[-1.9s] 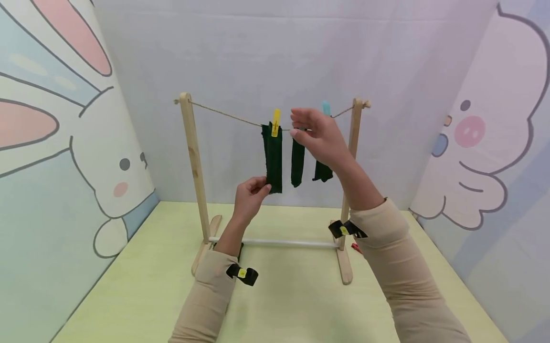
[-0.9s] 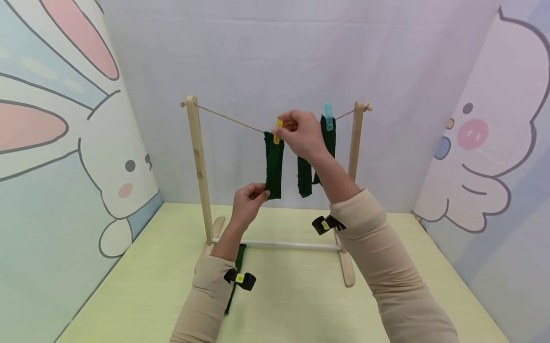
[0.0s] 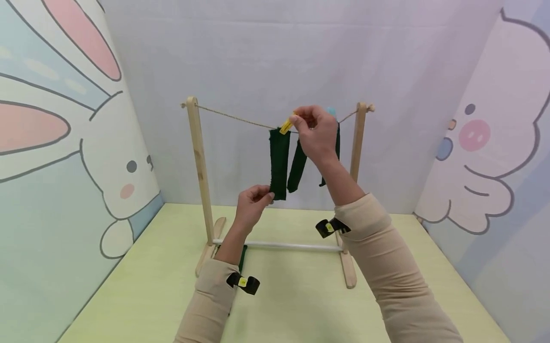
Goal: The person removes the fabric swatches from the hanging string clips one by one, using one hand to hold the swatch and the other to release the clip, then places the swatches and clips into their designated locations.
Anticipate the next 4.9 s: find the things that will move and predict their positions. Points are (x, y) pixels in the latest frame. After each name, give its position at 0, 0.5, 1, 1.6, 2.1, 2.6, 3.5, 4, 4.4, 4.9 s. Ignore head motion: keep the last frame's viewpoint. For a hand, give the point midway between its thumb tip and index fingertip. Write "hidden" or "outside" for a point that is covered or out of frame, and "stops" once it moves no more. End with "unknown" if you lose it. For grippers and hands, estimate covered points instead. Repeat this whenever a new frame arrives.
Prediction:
dark green fabric swatch: (279, 164) (274, 213) (272, 217) (273, 228) (264, 238) (264, 252) (257, 263) (259, 271) stops
yellow clothespin: (288, 124) (309, 130) (329, 145) (340, 168) (346, 187) (358, 206) (367, 236) (370, 249) (373, 260) (372, 271)
left hand: (272, 194) (272, 202) (268, 213) (267, 227) (258, 237) (256, 250) (243, 273) (244, 289) stops
right hand: (294, 111) (317, 120) (335, 140) (349, 164) (356, 184) (368, 204) (378, 235) (381, 255) (384, 270) (385, 280)

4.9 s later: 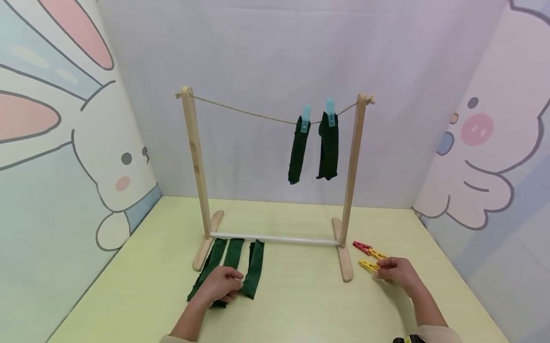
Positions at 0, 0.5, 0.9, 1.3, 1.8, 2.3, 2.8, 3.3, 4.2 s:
left hand: (241, 286) (245, 267) (249, 257) (254, 245) (261, 228) (274, 211) (280, 195) (287, 184) (289, 184)
right hand: (382, 275) (385, 269) (382, 258) (369, 240) (362, 204) (352, 170) (342, 146) (333, 124) (310, 109)

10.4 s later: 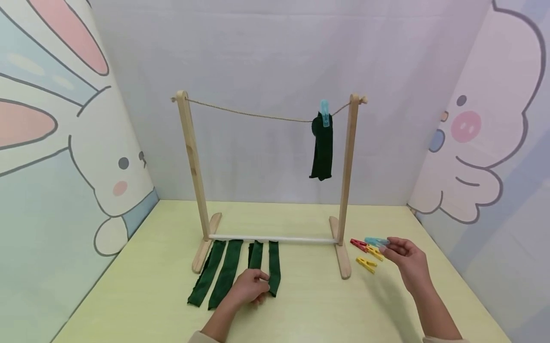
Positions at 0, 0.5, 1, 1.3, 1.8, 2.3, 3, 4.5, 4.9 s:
light blue clothespin: (376, 242) (377, 254) (385, 261) (389, 263) (390, 268) stops
left hand: (270, 289) (271, 287) (272, 290) (272, 284) (279, 272) (284, 265) (287, 255) (295, 224) (299, 214)
right hand: (387, 247) (389, 257) (398, 268) (401, 271) (403, 276) (401, 279) (396, 258) (369, 219) (366, 206)

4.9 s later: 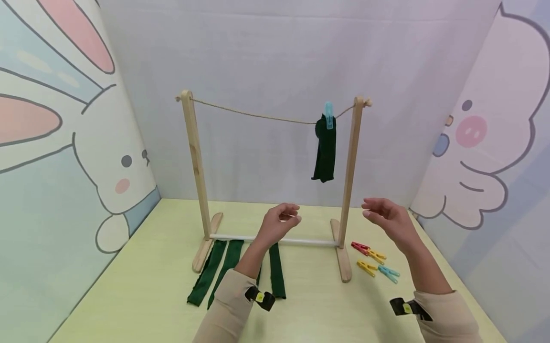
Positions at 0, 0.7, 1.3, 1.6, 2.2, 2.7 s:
left hand: (301, 215) (307, 197) (313, 179) (318, 175) stops
right hand: (368, 209) (366, 183) (364, 158) (360, 145) (350, 118) (337, 102)

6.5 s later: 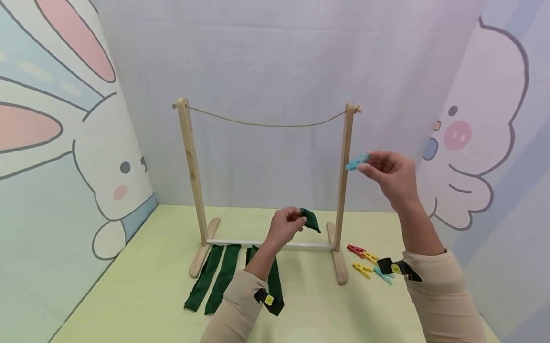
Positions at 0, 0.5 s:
dark green fabric swatch: (310, 219) (306, 235)
light blue clothespin: (358, 162) (359, 180)
left hand: (306, 219) (304, 235)
right hand: (366, 163) (369, 181)

